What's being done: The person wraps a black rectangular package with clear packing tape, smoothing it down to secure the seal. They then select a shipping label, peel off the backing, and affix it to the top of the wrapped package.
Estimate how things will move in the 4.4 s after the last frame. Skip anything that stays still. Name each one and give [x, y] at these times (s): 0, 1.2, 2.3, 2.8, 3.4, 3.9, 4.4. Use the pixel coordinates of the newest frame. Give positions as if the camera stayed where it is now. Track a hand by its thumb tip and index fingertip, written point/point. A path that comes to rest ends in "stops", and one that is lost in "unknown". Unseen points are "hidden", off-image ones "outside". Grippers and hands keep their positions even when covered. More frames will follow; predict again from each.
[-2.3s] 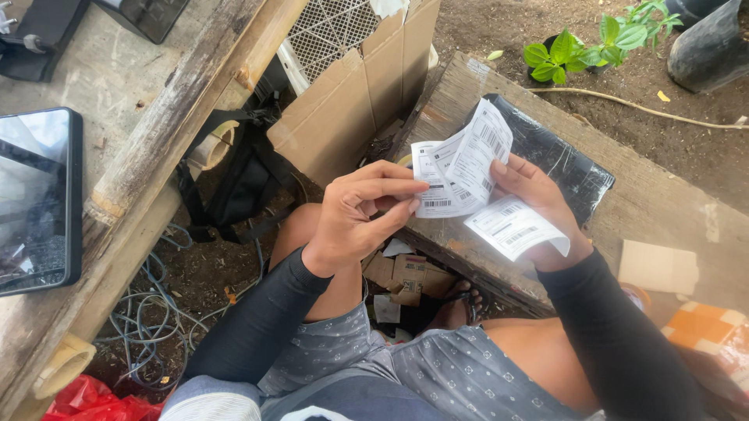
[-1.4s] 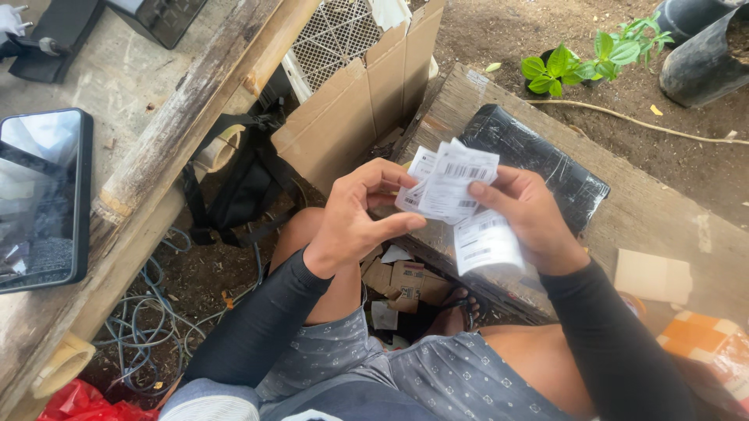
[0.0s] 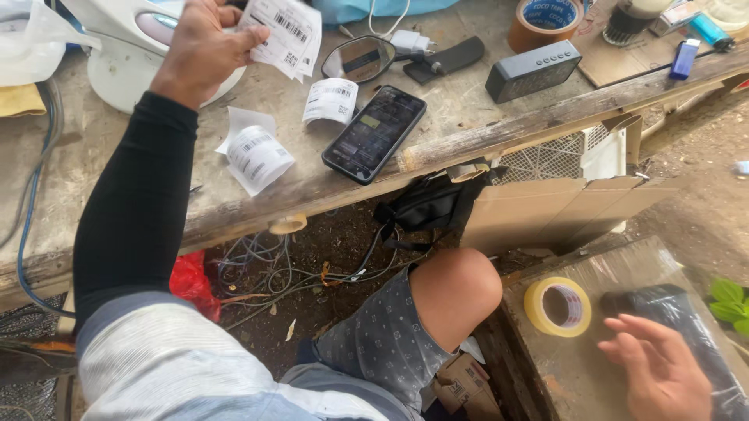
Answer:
stack of white shipping labels: [282, 33] [584, 332] [621, 385] [616, 386] [600, 348] [613, 341] [628, 350]
left hand: [270, 30]/[273, 21] [564, 304]/[604, 321] [607, 384]/[621, 400] [605, 386]/[619, 397] [602, 336]/[626, 341] [612, 316]/[625, 321] [621, 339]/[634, 344]
right hand: [627, 337]/[628, 321] [595, 359]/[619, 328] [653, 363]/[646, 331] [651, 367]/[642, 345] [648, 375]/[644, 359] [639, 382]/[655, 351] outside/[720, 396]

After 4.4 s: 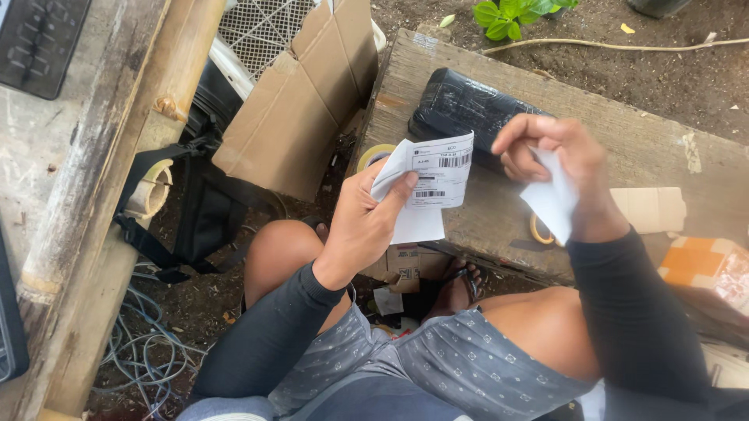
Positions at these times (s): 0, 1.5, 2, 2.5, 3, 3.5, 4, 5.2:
stack of white shipping labels: [426, 178] [403, 171] [418, 163] [406, 165] [409, 167] [410, 167] [454, 186] hidden
single white barcode shipping label: hidden hidden hidden hidden hidden hidden [497, 84] [514, 138]
left hand: [413, 177]/[428, 166] [395, 170]/[406, 131] [431, 179]/[435, 152] [401, 165]/[412, 148] [405, 166]/[415, 150] [405, 168]/[415, 154] [467, 206]/[477, 171] [247, 212]/[241, 171]
right hand: [533, 134]/[504, 144] [433, 219]/[444, 180] [448, 153]/[455, 162] [438, 176]/[444, 169] [443, 166]/[445, 170] [444, 167]/[444, 168] [499, 122]/[494, 122] [541, 156]/[551, 120]

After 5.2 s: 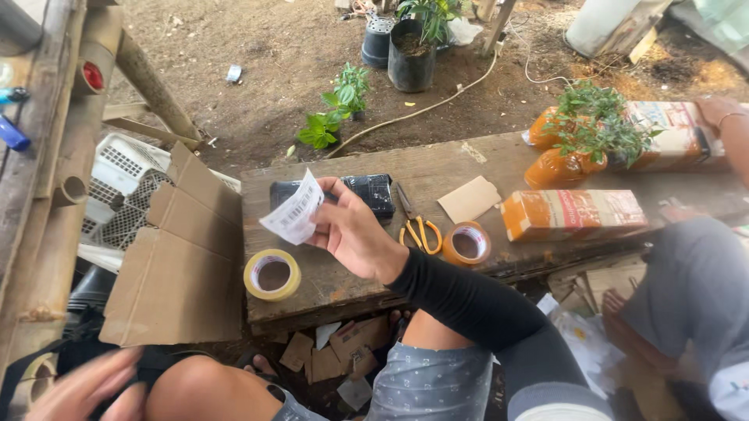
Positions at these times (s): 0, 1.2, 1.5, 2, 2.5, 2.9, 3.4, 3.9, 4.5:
single white barcode shipping label: [295, 210] [301, 184] [318, 181] [325, 178] [319, 192] [319, 196] [317, 198] [339, 183] [329, 207]
left hand: [105, 358]/[93, 330] [338, 323]/[343, 303] [345, 352]/[344, 326] [273, 194]/[270, 203] [287, 220]/[276, 209] [299, 229]/[292, 207] [290, 216]/[280, 201] [285, 218]/[289, 219] [292, 217]/[297, 223]
right hand: [315, 212]/[314, 190] [310, 188]/[303, 186] [327, 185]/[322, 181] [328, 185]/[323, 176] [324, 195]/[323, 167] [323, 198]/[321, 178] [322, 200]/[319, 178] [343, 188]/[341, 166] [332, 205]/[324, 191]

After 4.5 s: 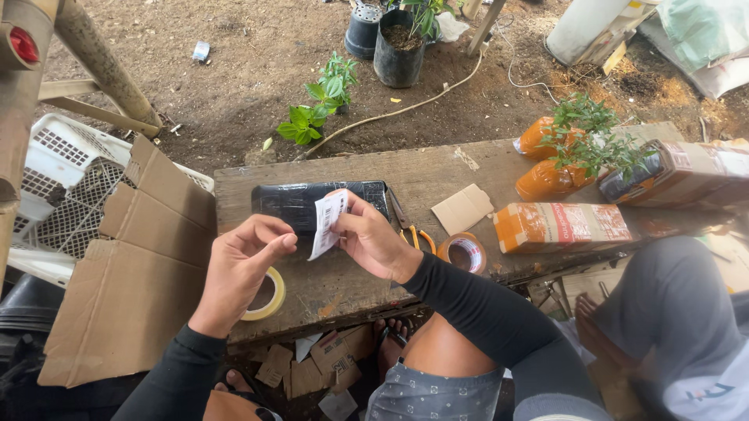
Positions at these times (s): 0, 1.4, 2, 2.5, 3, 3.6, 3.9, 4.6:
single white barcode shipping label: [328, 222] [335, 238] [332, 241] [336, 232] [332, 239] [328, 241] [327, 244] [318, 239]
left hand: [288, 235]/[292, 242] [298, 247]/[311, 243] [301, 248]/[310, 248] [297, 243]/[306, 239] [300, 249]/[309, 246] [294, 249]/[305, 244] [293, 248]/[304, 246] [290, 237]/[296, 238]
right hand: [331, 220]/[323, 204] [329, 222]/[329, 214] [325, 225]/[323, 217] [328, 220]/[332, 212] [322, 225]/[324, 219] [323, 225]/[323, 220] [320, 229]/[319, 224] [317, 219]/[315, 207]

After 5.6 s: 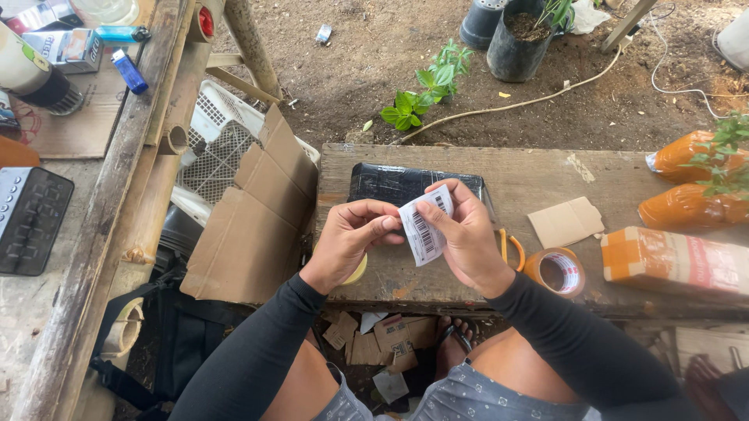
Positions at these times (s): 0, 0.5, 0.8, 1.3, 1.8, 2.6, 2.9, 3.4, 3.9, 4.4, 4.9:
single white barcode shipping label: [426, 225] [432, 226] [431, 229] [430, 228] [430, 228] [410, 212] [392, 224] [394, 248] [395, 233] [400, 224] [394, 226]
right hand: [425, 204]/[429, 192] [427, 210]/[437, 199] [425, 215]/[436, 203] [425, 214]/[435, 201] [425, 214]/[435, 203] [412, 209]/[432, 188] [403, 226]/[403, 213] [410, 235]/[405, 225] [410, 225]/[404, 223] [417, 215]/[408, 215] [414, 219]/[404, 210]

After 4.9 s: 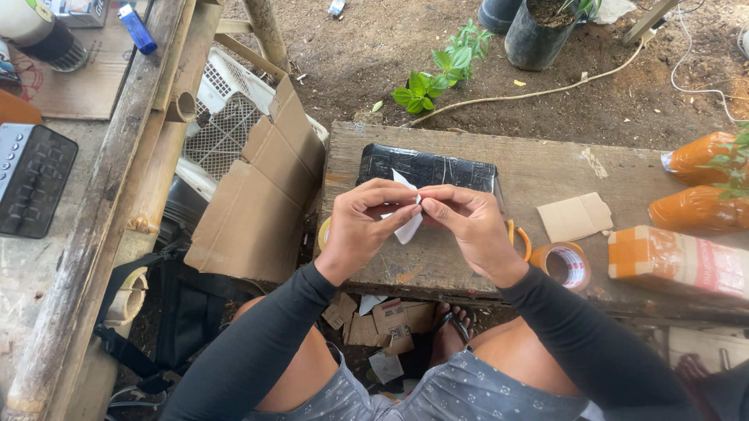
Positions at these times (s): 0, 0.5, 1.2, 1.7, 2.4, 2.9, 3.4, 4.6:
single white barcode shipping label: [407, 210] [445, 222] [444, 233] [444, 233] [442, 237] [412, 212] [402, 217] [439, 160]
left hand: [412, 210]/[414, 195] [402, 209]/[411, 206] [407, 214]/[418, 215] [407, 216]/[415, 215] [411, 220]/[416, 219] [415, 217]/[416, 214] [409, 215]/[410, 216] [372, 175]/[420, 201]
right hand: [429, 204]/[418, 194] [434, 208]/[438, 189] [431, 217]/[438, 201] [432, 217]/[437, 202] [428, 221]/[435, 202] [426, 218]/[425, 206] [421, 220]/[417, 210] [467, 195]/[470, 189]

